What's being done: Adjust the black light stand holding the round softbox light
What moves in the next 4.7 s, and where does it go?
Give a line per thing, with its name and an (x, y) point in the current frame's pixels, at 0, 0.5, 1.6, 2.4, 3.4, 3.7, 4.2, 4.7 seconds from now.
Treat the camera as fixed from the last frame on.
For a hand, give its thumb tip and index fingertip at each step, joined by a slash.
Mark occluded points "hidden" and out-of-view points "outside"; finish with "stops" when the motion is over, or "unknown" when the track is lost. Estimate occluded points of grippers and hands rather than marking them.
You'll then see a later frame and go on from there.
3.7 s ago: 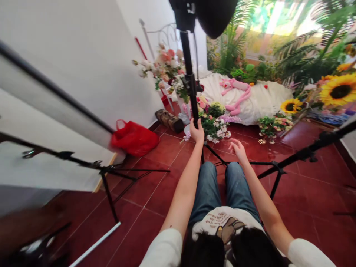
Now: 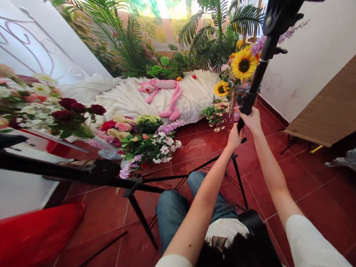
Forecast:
black light stand with boxy LED light: (248, 100) (247, 101) (248, 101) (248, 102) (247, 101) (247, 102) (233, 137) (233, 137)
left hand: (243, 128)/(242, 126) (245, 128)/(242, 127) (245, 128)/(242, 127) (246, 127)/(242, 127) (245, 128)/(242, 127) (245, 128)/(242, 126) (225, 143)/(224, 138) (141, 169)/(145, 168)
right hand: (235, 107)/(238, 108) (246, 135)/(247, 133) (246, 136)/(243, 146) (248, 142)/(247, 149) (237, 139)/(247, 146) (240, 136)/(246, 147) (239, 133)/(244, 145) (240, 130)/(244, 142)

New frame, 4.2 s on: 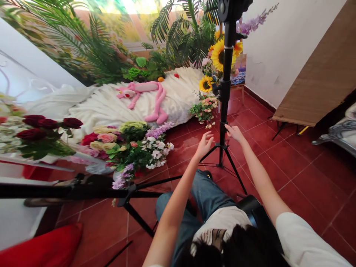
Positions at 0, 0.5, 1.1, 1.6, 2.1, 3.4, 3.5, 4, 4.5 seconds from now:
black light stand with round reflector lamp: (95, 187) (95, 187) outside outside outside outside outside outside outside
left hand: (213, 137)/(212, 133) (128, 176)/(134, 174) (28, 194)/(55, 185) (29, 194)/(59, 187) (29, 193)/(57, 186) (34, 192)/(60, 184) (37, 191)/(60, 182) (72, 183)/(66, 183) unknown
right hand: (224, 125)/(231, 136) (226, 123)/(231, 133) (196, 134)/(199, 142) (67, 173)/(95, 180) (59, 180)/(80, 182) outside outside outside (19, 205)/(13, 176)

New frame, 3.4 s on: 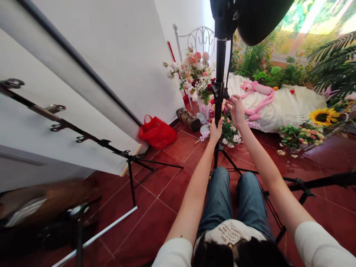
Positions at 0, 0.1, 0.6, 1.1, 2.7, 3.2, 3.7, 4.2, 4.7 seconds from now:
black light stand with round reflector lamp: (219, 91) (219, 91) (218, 96) (218, 113) stops
right hand: (229, 99)/(229, 98) (218, 102)/(226, 88) (211, 102)/(218, 88) (211, 119)/(218, 107) (223, 120)/(224, 117) (219, 121)/(222, 122) (219, 122)/(220, 122) (224, 120)/(223, 123) (223, 122)/(225, 124)

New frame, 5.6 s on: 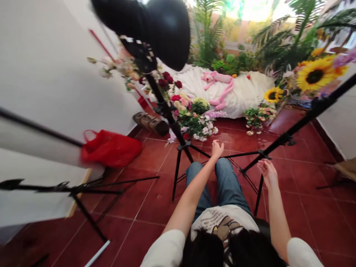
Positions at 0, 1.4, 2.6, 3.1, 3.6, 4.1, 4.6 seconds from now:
black light stand with boxy LED light: (317, 109) (316, 105) (310, 109) (295, 122) (297, 125) stops
left hand: (222, 144)/(219, 141) (304, 122)/(298, 131) (298, 132)/(295, 132) (293, 134)/(290, 133) (298, 132)/(293, 132) (304, 135)/(294, 135) (304, 135)/(294, 135)
right hand: (264, 162)/(265, 160) (297, 138)/(293, 149) (300, 114)/(308, 100) (291, 126)/(295, 114) (291, 130)/(301, 117) (292, 143)/(293, 149) (296, 143)/(292, 149)

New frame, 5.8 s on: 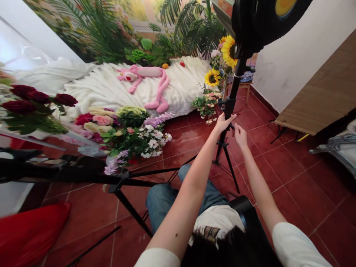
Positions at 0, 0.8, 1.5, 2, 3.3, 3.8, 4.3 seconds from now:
black light stand with round reflector lamp: (75, 171) (75, 171) (75, 171) (75, 171) outside outside outside
black light stand with boxy LED light: (229, 106) (230, 106) (206, 138) stops
left hand: (238, 115)/(233, 117) (236, 116)/(232, 116) (142, 163)/(145, 163) (45, 171)/(29, 172) (43, 164)/(40, 159) (47, 164)/(42, 160) (50, 163)/(47, 164)

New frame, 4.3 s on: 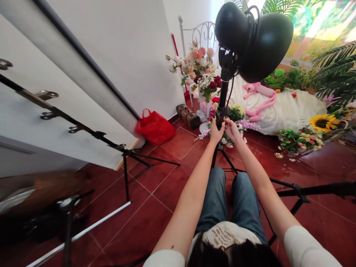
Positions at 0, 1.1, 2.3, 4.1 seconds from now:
black light stand with round reflector lamp: (220, 113) (224, 92) (225, 84) (225, 85)
right hand: (227, 119)/(227, 121) (219, 108)/(219, 103) (225, 117)/(223, 116) (223, 117)/(227, 121)

